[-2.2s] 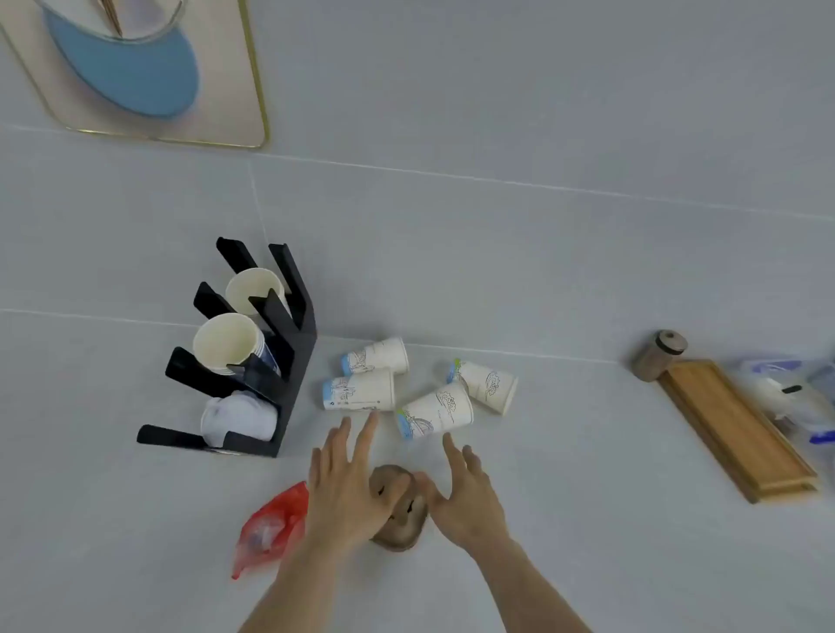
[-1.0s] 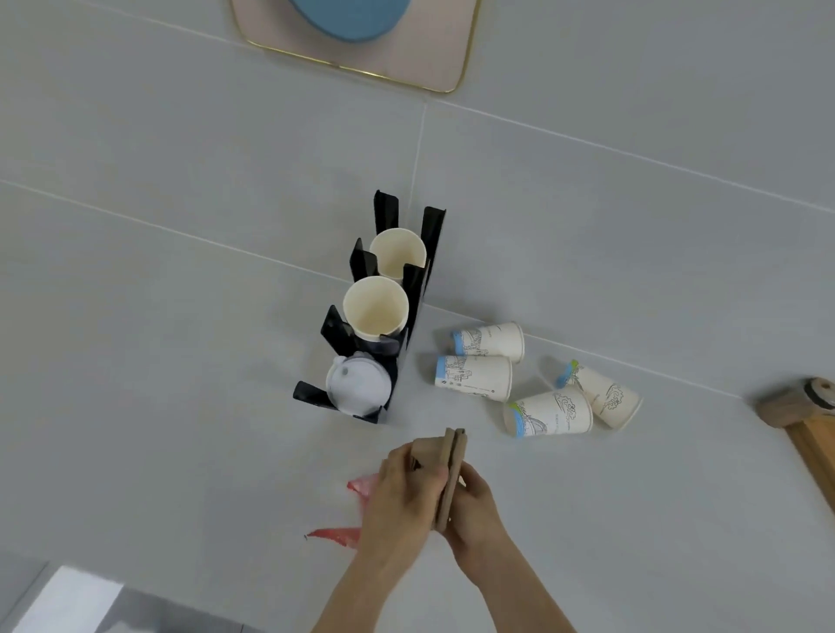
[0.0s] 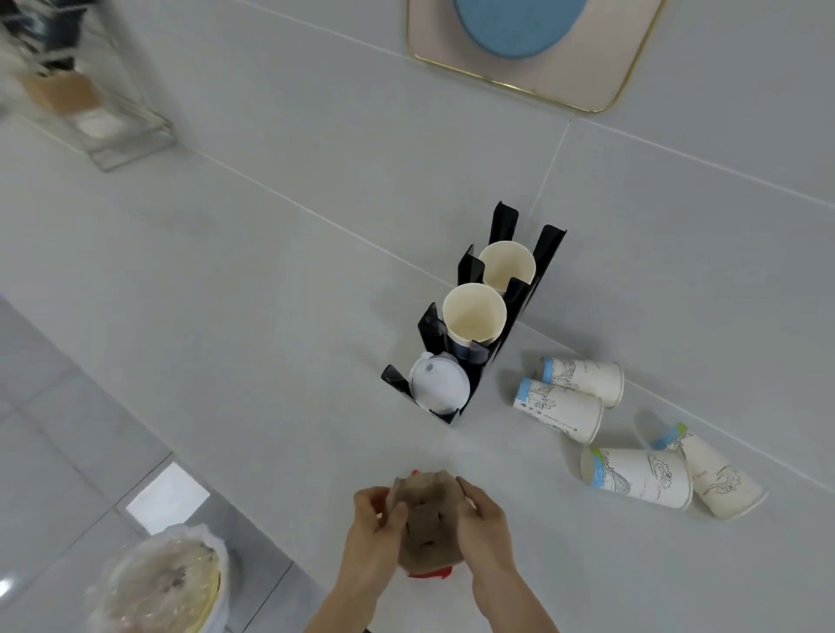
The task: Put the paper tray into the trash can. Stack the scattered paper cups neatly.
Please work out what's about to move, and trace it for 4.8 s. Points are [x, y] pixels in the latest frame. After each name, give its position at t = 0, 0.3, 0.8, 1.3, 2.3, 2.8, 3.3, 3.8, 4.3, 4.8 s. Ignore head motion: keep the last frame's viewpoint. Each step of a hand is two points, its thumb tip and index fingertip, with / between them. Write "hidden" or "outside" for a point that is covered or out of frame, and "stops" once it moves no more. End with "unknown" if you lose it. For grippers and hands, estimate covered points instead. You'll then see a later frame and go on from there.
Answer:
brown paper cup tray: [427, 521] [344, 515] [97, 611] outside hidden hidden hidden hidden hidden hidden
red plastic bag: [428, 569] [358, 561] outside outside hidden hidden hidden hidden hidden hidden
white paper cup with blue-green base: [637, 475] [637, 475] [637, 475] [637, 475] [637, 475] [637, 475] [637, 475] [637, 475] [621, 478] [604, 488]
left hand: [397, 505]/[390, 498] [310, 499]/[306, 486] [34, 619]/[46, 617] outside [68, 423]/[21, 365] [386, 346]/[356, 267] [691, 444]/[683, 369] [646, 517]/[659, 445] [670, 524]/[641, 428] [657, 538]/[637, 459]
right hand: [460, 489]/[451, 475] [365, 481]/[347, 481] [115, 559]/[136, 555] outside/[52, 562] [90, 423]/[154, 346] [442, 387]/[492, 339] [716, 500]/[759, 476] [687, 507]/[676, 496] [728, 501]/[727, 491] [754, 501]/[742, 502]

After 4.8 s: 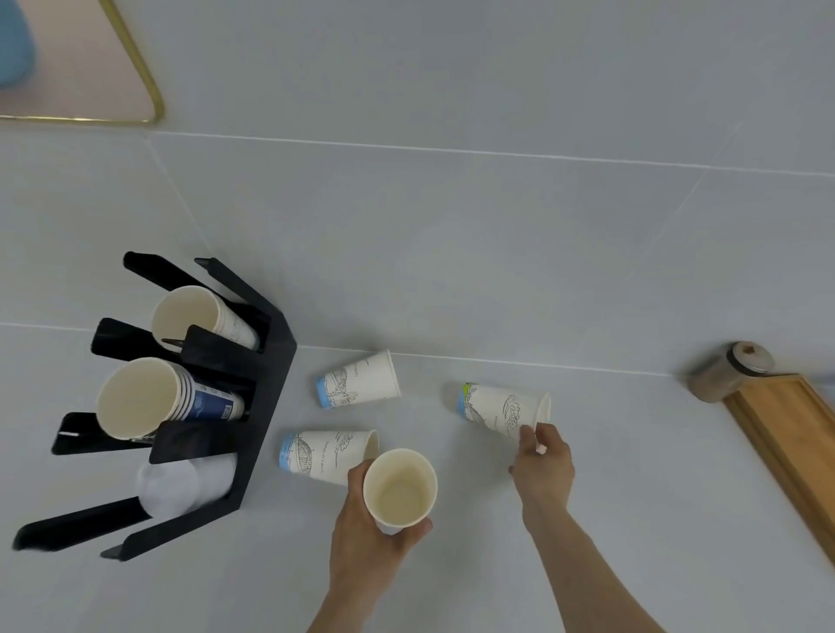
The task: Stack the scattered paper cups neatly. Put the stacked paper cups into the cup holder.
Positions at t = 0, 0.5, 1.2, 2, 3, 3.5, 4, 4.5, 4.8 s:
white paper cup with blue-green base: [399, 492] [400, 510] [342, 522] [330, 509] [349, 478] [347, 476] [347, 471] [351, 481] [357, 452]
white paper cup with blue-green base: [505, 410] [410, 465] [333, 519] [314, 506] [338, 471] [337, 469] [337, 470] [341, 480] [342, 451]
white paper cup with blue base: [327, 456] [327, 456] [327, 456] [318, 472] [333, 466] [332, 464] [333, 467] [337, 475] [337, 447]
white paper cup with blue base: [359, 381] [359, 381] [359, 381] [359, 381] [359, 381] [361, 368] [332, 461] [337, 466] [335, 441]
left hand: [433, 531]/[387, 462] [438, 529]/[388, 463] [368, 564]/[320, 486] [354, 530]/[300, 474] [367, 500]/[313, 437] [367, 499]/[313, 433] [348, 483]/[299, 434] [306, 470]/[300, 454] [301, 448]/[295, 427]
right hand: [528, 428]/[523, 431] [421, 499]/[423, 475] [375, 464]/[378, 463] [344, 482]/[347, 474] [390, 396]/[404, 384] [417, 371]/[408, 378] [369, 450]/[375, 414] [366, 458]/[361, 440] [367, 441]/[363, 423]

